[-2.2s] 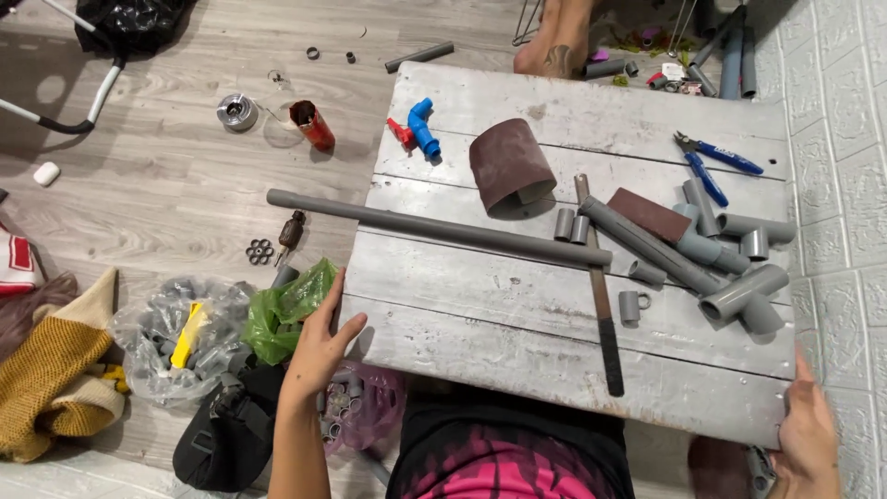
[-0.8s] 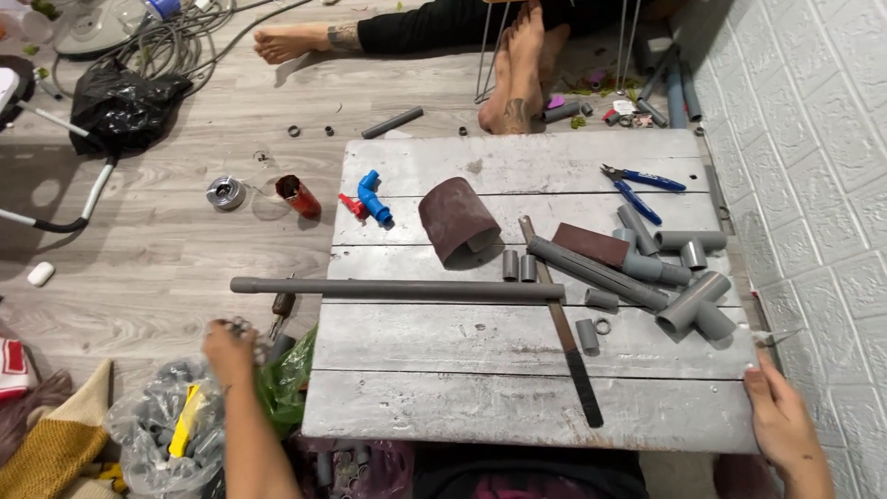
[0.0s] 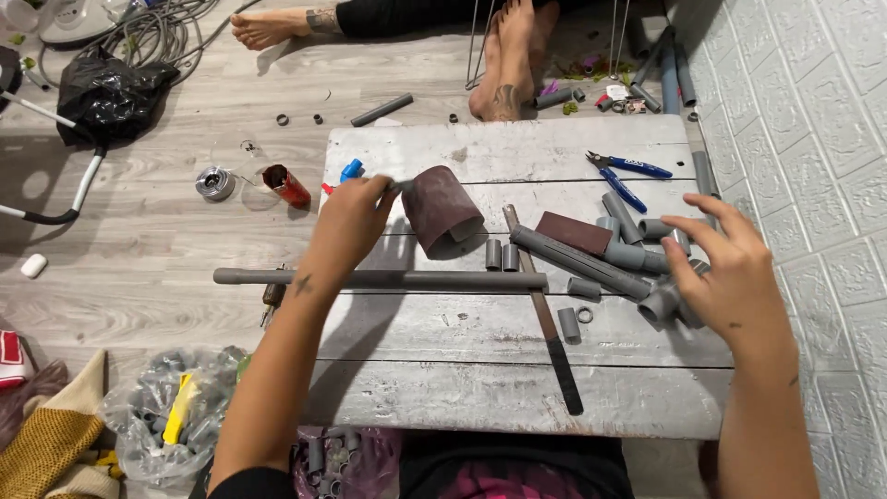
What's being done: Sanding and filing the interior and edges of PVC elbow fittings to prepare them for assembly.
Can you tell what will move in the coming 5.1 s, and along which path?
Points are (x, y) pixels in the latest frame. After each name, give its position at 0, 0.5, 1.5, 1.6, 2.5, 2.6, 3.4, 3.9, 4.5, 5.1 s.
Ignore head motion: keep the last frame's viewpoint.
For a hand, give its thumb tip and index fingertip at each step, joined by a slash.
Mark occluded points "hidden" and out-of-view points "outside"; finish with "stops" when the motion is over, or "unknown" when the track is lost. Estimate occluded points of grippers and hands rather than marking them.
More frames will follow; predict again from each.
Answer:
flower-shaped cluster of pipe rings: (398, 187) (408, 168) stops
long gray PVC pipe: (381, 280) (381, 280) (360, 276) (358, 279) (363, 273) (368, 270) (387, 255) (365, 259) (338, 275) (332, 272)
flat brown sandpaper piece: (574, 233) (574, 233) (574, 233) (574, 233) (574, 233) (574, 233) (572, 219) (559, 222) (525, 236) (524, 228)
left hand: (389, 191)/(380, 199) (388, 202)/(386, 173) (453, 293)/(457, 269) (449, 293)/(456, 269) (454, 287)/(454, 282) (453, 295)/(464, 282) (486, 272)/(494, 247) (507, 244)/(507, 216) (483, 252)/(486, 227) (475, 248)/(479, 223)
right hand: (670, 240)/(665, 219) (626, 235)/(622, 203) (543, 265)/(546, 240) (525, 271)/(527, 246) (551, 370)/(560, 351) (557, 372)/(559, 352) (578, 229)/(587, 217) (547, 247)/(537, 199) (520, 269)/(511, 211) (537, 264)/(527, 207)

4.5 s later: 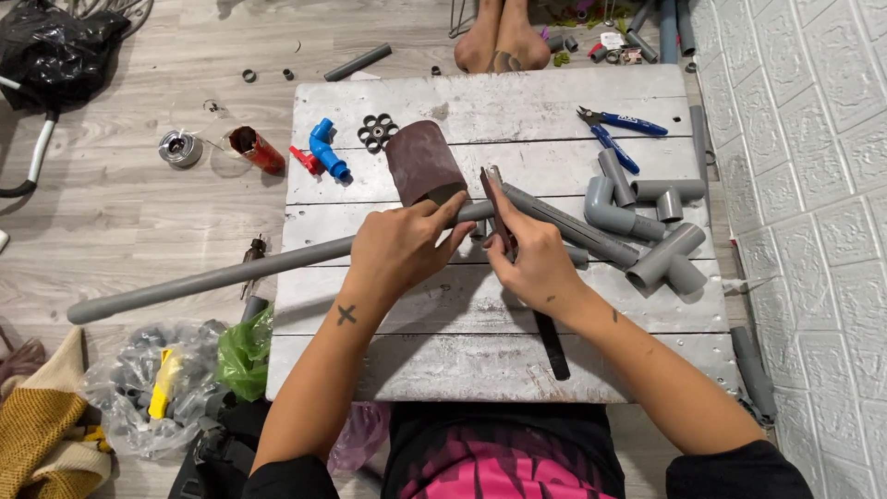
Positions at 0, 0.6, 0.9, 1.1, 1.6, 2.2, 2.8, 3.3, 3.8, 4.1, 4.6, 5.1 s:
long gray PVC pipe: (288, 261) (284, 255) (292, 256) (291, 255) (291, 253) (284, 252) (290, 253) (292, 252) (294, 252) (300, 250) (302, 256) (309, 250)
right hand: (499, 242)/(489, 180) (517, 236)/(506, 175) (506, 231)/(485, 181) (500, 221)/(488, 186) (493, 226)/(488, 189) (498, 224)/(491, 187) (506, 213)/(500, 179) (496, 227)/(491, 193) (494, 224)/(488, 189) (497, 223)/(490, 190) (500, 219)/(489, 189) (499, 220)/(495, 182)

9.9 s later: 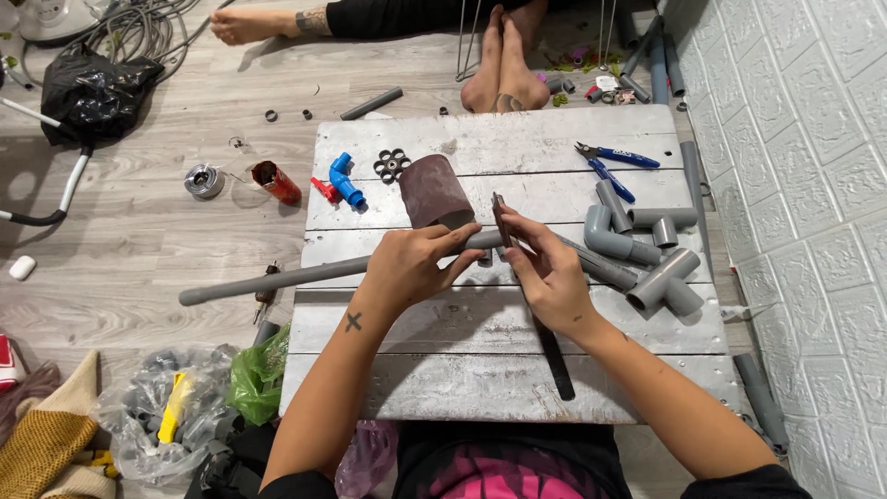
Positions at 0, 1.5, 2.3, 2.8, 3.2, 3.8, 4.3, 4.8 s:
flat brown sandpaper piece: (503, 229) (496, 229) (504, 231) (505, 237) (504, 240) (500, 249) stops

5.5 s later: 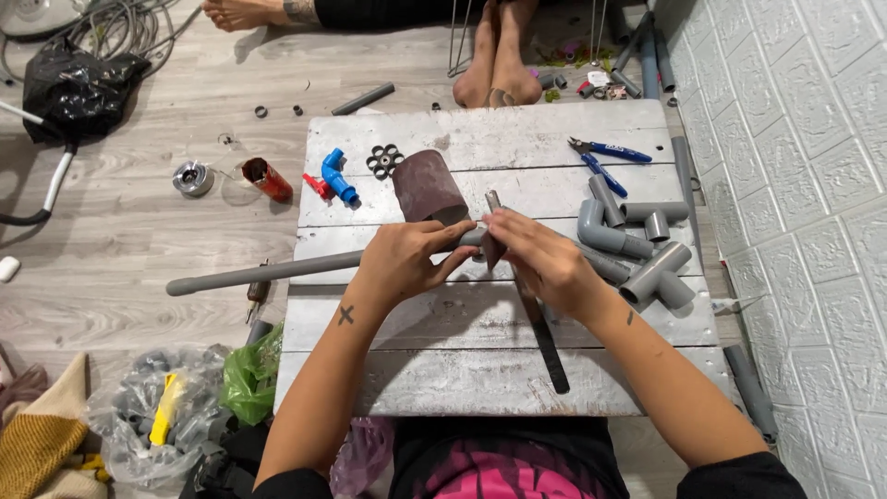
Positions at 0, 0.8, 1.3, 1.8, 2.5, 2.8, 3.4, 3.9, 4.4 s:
long gray PVC pipe: (330, 262) (333, 264) (339, 262) (339, 264) (344, 263) (344, 264) (350, 269) (352, 271) (356, 274)
flat brown sandpaper piece: (492, 247) (495, 249) (495, 247) (491, 254) (497, 247) (497, 255) (522, 249) stops
left hand: (468, 249)/(476, 227) (468, 250)/(476, 227) (468, 246)/(476, 224) (464, 241)/(471, 219) (470, 249)/(478, 227) (473, 251)/(481, 229) (489, 268)/(488, 245) (490, 270)/(487, 248) (498, 282)/(502, 268)
right hand: (497, 255)/(481, 232) (500, 253)/(485, 230) (501, 254)/(487, 231) (496, 259)/(482, 236) (503, 253)/(489, 229) (501, 259)/(486, 234) (556, 121)/(618, 32) unknown

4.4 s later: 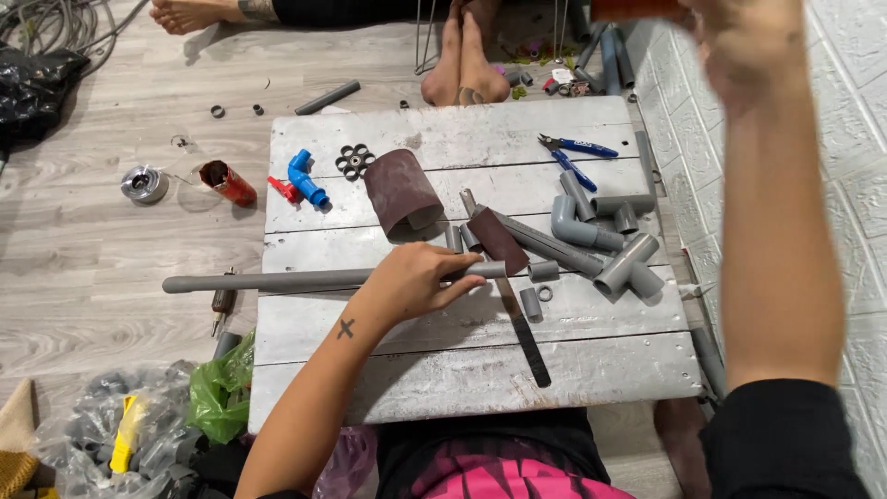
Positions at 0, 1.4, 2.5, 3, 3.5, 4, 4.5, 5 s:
long gray PVC pipe: (335, 277) (410, 287) stops
spool of copper wire: (638, 7) (454, 125) (461, 120) (526, 143) (477, 135) (353, 110) (343, 102) (351, 103)
left hand: (478, 278)/(481, 263) (430, 59)/(464, 12) (398, 159)/(408, 93) (537, 209)/(523, 70) (523, 175)/(483, 73) (318, 77)/(331, 74) (285, 83)/(330, 46) (329, 90)/(348, 46)
right hand: (663, 7)/outside (481, 223)/(521, 46) (425, 168)/(475, 108) (513, 168)/(532, 88) (508, 191)/(601, 38) (752, 86)/outside (716, 68)/(735, 14) (569, 170)/(561, 118)

